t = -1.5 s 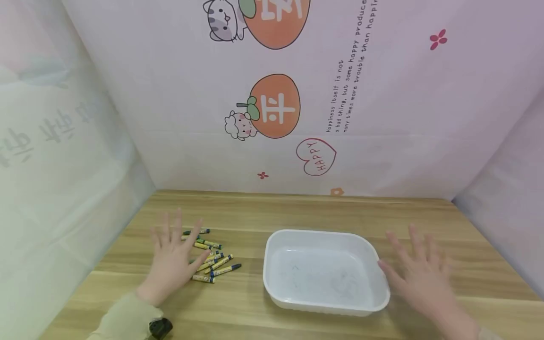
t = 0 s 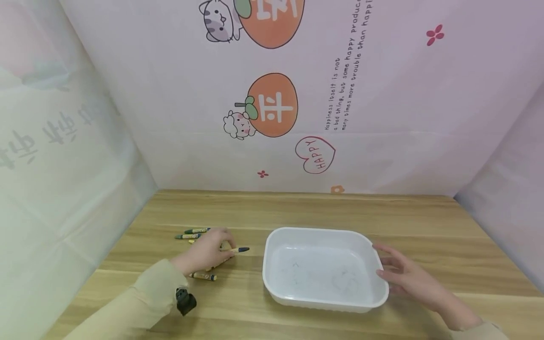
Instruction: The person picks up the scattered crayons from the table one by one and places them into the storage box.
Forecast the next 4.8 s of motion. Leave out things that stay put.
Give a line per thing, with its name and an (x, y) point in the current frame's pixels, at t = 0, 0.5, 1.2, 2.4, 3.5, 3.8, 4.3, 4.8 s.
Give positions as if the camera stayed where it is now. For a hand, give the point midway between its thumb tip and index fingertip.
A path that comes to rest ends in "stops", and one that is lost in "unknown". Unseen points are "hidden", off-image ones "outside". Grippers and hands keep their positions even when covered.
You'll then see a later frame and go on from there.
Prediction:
dark blue crayon: (235, 250) (283, 231) (339, 245) (342, 264) stops
left hand: (240, 253) (288, 234) (341, 249) (345, 260) (283, 232) (252, 239) (226, 264) (215, 285)

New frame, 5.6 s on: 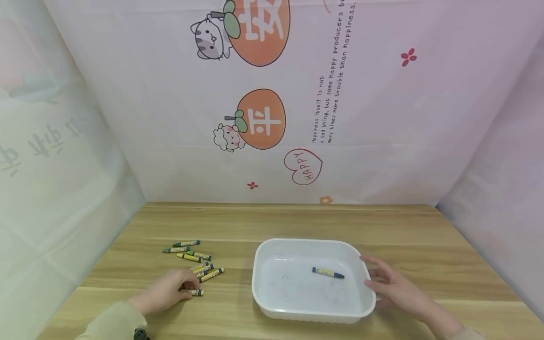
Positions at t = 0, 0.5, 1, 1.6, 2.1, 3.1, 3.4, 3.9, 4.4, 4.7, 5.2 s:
yellow crayon: (191, 292) (200, 268) (220, 255) (284, 241) (315, 253) (326, 278) stops
left hand: (201, 295) (208, 277) (233, 258) (295, 244) (325, 258) (336, 279) (338, 277) (329, 259) (311, 243) (290, 240) (236, 251)

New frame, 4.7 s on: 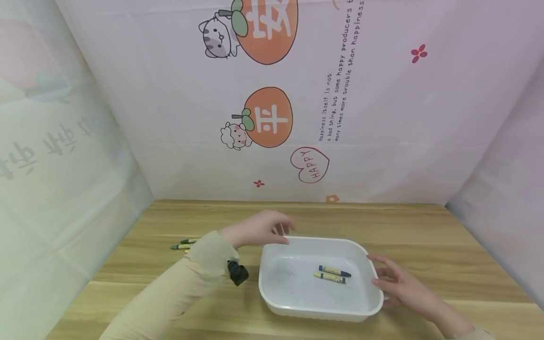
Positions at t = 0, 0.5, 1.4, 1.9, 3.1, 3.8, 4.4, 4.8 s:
yellow crayon: (215, 274) (215, 274) (220, 271) (221, 271) (267, 235) (321, 257) (326, 284) hidden
left hand: (297, 238) (243, 248) (229, 274) (230, 273) (278, 239) (332, 261) (341, 272) (339, 266)

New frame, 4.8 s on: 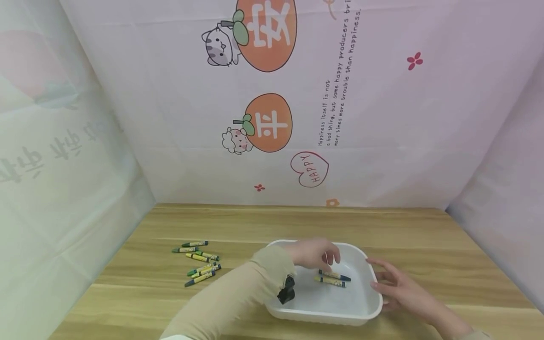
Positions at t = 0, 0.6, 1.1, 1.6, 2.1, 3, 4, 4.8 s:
blue crayon: (199, 280) (199, 280) (199, 280) (199, 280) (199, 280) (202, 279) (212, 258) (297, 235)
left hand: (339, 268) (322, 249) (287, 242) (235, 250) (214, 276) (208, 284) (219, 259) (301, 238)

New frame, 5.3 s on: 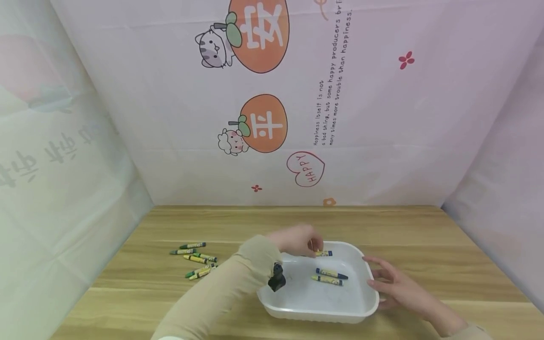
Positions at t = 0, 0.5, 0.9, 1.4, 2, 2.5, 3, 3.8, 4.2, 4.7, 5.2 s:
blue crayon: (318, 253) (309, 265) stops
yellow-green crayon: (202, 273) (202, 273) (202, 273) (202, 273) (202, 273) (202, 273) (202, 273) (207, 270) (204, 278) (205, 273) (221, 255)
left hand: (323, 255) (326, 258) (320, 251) (288, 240) (240, 244) (221, 264) (212, 273) (211, 275) (212, 279) (212, 275) (228, 258)

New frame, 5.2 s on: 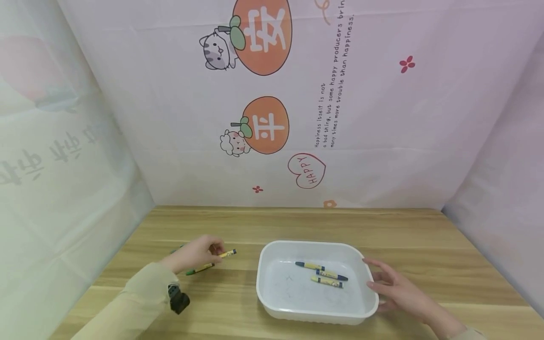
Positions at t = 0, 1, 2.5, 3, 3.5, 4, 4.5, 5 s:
yellow-green crayon: (223, 255) (307, 253) (306, 283) stops
left hand: (229, 259) (311, 256) (303, 253) (266, 242) (234, 248) (212, 263) (206, 271) (208, 270)

